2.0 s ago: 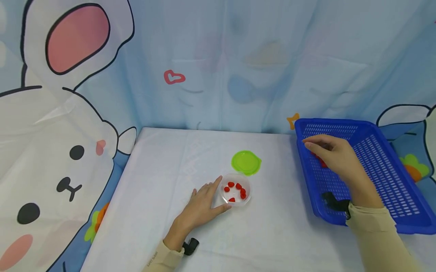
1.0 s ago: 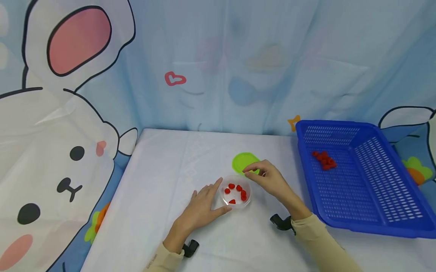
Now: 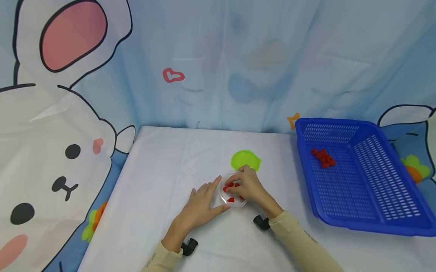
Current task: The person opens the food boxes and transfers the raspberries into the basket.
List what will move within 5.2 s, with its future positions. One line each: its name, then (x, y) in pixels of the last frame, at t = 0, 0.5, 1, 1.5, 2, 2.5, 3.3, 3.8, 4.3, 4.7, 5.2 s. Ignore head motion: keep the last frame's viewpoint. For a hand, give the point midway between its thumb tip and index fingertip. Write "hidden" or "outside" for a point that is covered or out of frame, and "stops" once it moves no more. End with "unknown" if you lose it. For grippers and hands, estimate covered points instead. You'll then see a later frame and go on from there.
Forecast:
red raspberry: (225, 189) (225, 190) (226, 190) (227, 186) (243, 169) (284, 147) (341, 150) (336, 164) stops
right hand: (238, 186) (238, 187) (238, 187) (240, 182) (257, 167) (298, 145) (354, 147) (351, 161) unknown

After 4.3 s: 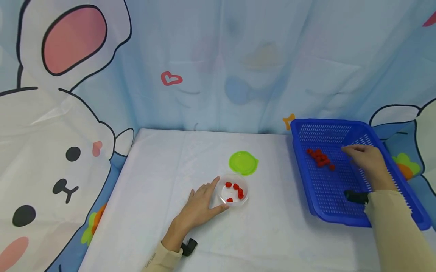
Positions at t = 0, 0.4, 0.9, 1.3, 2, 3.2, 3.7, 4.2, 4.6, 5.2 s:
red raspberry: (230, 200) (230, 200) (230, 200) (230, 200) (230, 200) (229, 200) (228, 200) (227, 194) (235, 183) (270, 160)

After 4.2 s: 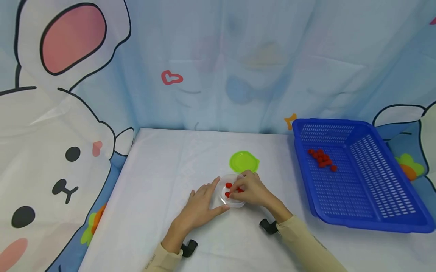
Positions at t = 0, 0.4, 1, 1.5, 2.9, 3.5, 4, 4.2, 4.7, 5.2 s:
red raspberry: (228, 194) (236, 184) (271, 161) (315, 143) (329, 168) stops
right hand: (243, 194) (250, 184) (284, 163) (327, 145) (345, 158) (306, 149) (262, 173) (254, 178) (249, 189) (250, 192)

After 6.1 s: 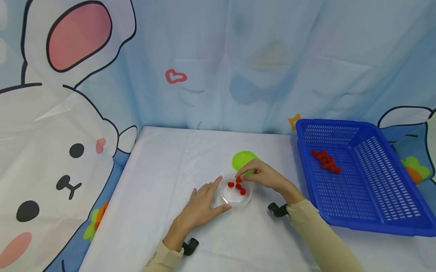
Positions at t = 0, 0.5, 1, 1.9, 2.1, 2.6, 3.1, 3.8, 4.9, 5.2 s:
red raspberry: (239, 180) (255, 165) (306, 145) (342, 158) (339, 161) stops
right hand: (250, 176) (267, 161) (316, 142) (354, 155) (354, 149) (325, 136) (275, 160) (247, 180) (244, 185) (244, 185)

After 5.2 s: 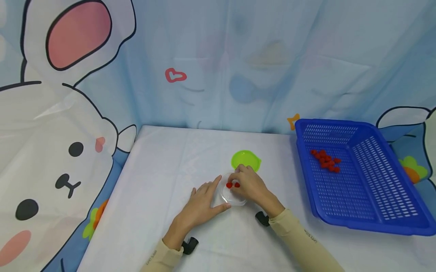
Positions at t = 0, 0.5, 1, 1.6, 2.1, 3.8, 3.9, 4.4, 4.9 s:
red raspberry: (230, 185) (229, 187) (229, 189) (235, 181) (254, 170) (337, 164) stops
right hand: (243, 185) (242, 185) (242, 187) (248, 181) (268, 168) (352, 158) (352, 152) (319, 147) (277, 164)

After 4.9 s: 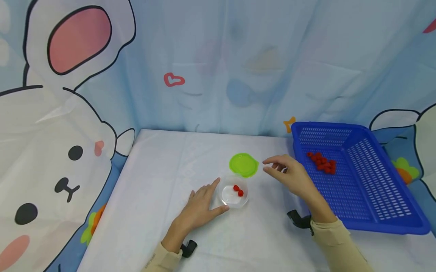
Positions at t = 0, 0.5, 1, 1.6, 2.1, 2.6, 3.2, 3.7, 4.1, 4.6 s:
red raspberry: (240, 193) (240, 193) (240, 193) (240, 193) (241, 194) (240, 194) (239, 194) (238, 193) (237, 193) (238, 180)
right hand: (274, 166) (253, 180) (249, 185) (251, 190) (250, 191) (251, 191) (252, 189) (252, 192) (248, 190) (250, 176)

